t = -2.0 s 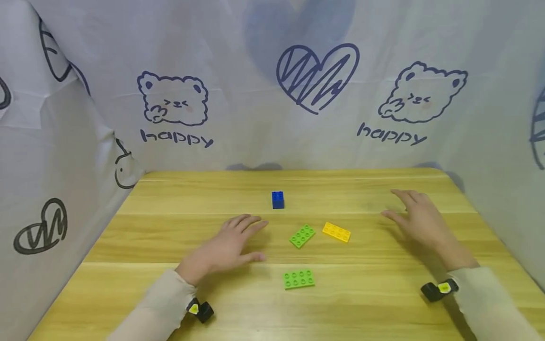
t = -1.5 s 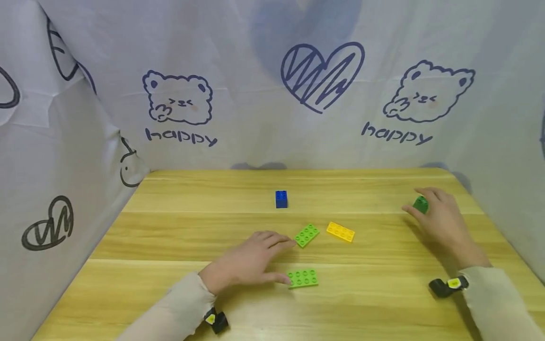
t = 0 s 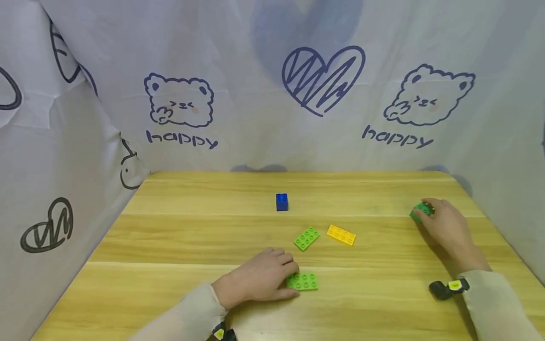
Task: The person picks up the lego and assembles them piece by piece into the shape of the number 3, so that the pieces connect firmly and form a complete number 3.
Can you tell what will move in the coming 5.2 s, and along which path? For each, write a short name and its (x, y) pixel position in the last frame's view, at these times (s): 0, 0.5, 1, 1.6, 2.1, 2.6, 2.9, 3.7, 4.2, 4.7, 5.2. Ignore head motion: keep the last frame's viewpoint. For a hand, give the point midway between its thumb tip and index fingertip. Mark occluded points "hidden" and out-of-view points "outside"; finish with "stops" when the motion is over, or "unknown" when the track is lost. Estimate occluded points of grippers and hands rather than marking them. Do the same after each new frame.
dark green square brick: (421, 211) (418, 212) (412, 210) (393, 209) (372, 219) (353, 232) (339, 242) (319, 261) (316, 266) (313, 271) (312, 272)
right hand: (409, 203) (407, 203) (401, 201) (382, 203) (361, 214) (341, 226) (327, 236) (308, 255) (305, 259) (302, 264) (301, 267)

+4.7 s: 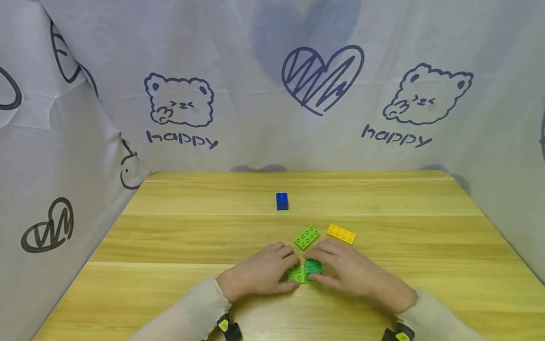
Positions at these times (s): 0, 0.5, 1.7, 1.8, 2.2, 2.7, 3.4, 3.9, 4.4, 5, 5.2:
left hand: (295, 270) (296, 268) (296, 269) (295, 269) (295, 269) (297, 269) (304, 263) stops
right hand: (302, 262) (302, 265) (302, 264) (302, 264) (304, 266) (308, 263) (308, 264) (313, 253) (328, 231) (335, 230) (336, 230)

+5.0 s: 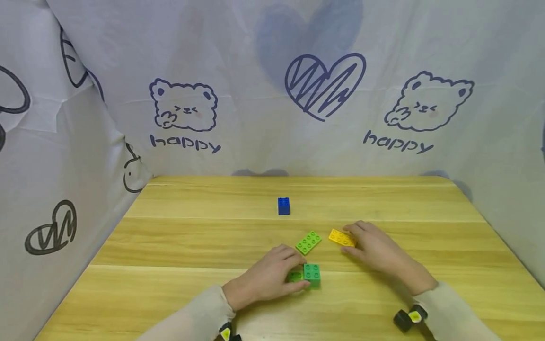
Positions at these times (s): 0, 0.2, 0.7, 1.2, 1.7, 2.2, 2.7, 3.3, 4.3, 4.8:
yellow flat plate: (342, 239) (343, 238) (342, 239) (342, 239) (341, 240) (336, 240) (331, 244) (323, 251) (310, 270) (305, 271)
right hand: (337, 235) (338, 236) (339, 236) (339, 238) (339, 239) (334, 239) (329, 241) (322, 249) (309, 266) (303, 267)

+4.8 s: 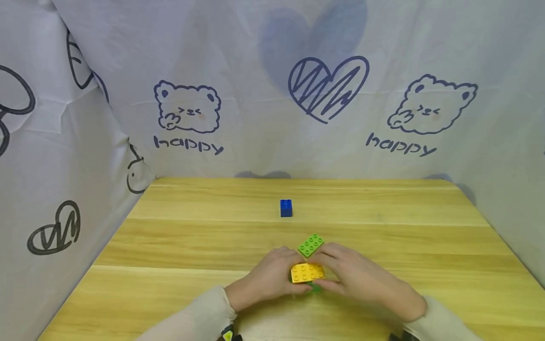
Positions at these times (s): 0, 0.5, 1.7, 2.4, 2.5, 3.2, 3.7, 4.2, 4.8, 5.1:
left hand: (308, 273) (309, 272) (304, 269) (304, 271) (303, 271) (304, 271) (301, 259) (290, 228) (285, 207) (284, 205)

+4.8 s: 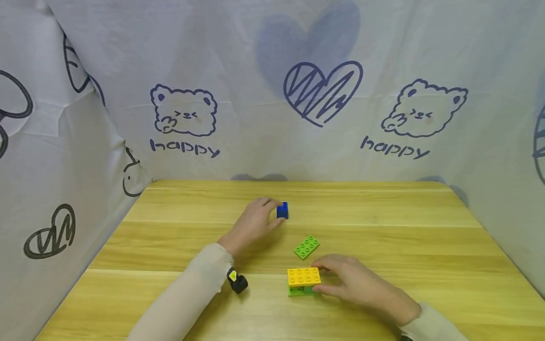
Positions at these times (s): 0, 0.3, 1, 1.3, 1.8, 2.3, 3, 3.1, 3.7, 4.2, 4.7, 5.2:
blue square brick: (282, 210) (282, 210) (283, 210) (283, 211) (285, 211) (291, 216) (300, 233) (301, 239) (310, 261) (312, 265) stops
left hand: (281, 209) (280, 207) (283, 206) (283, 207) (285, 206) (291, 212) (299, 230) (301, 235) (309, 255) (311, 261) (313, 262) (315, 263)

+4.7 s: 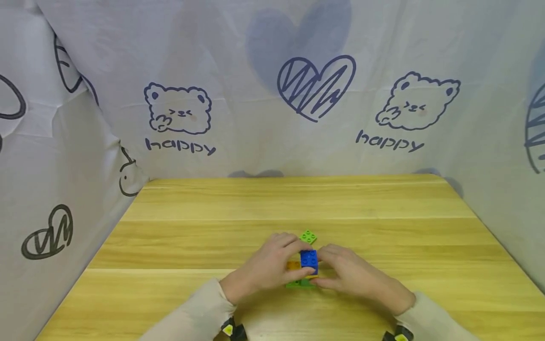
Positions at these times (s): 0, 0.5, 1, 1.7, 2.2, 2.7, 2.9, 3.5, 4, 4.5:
right hand: (306, 268) (306, 269) (305, 268) (304, 269) (306, 270) (305, 270) (305, 271) (309, 268) (313, 253) (312, 236)

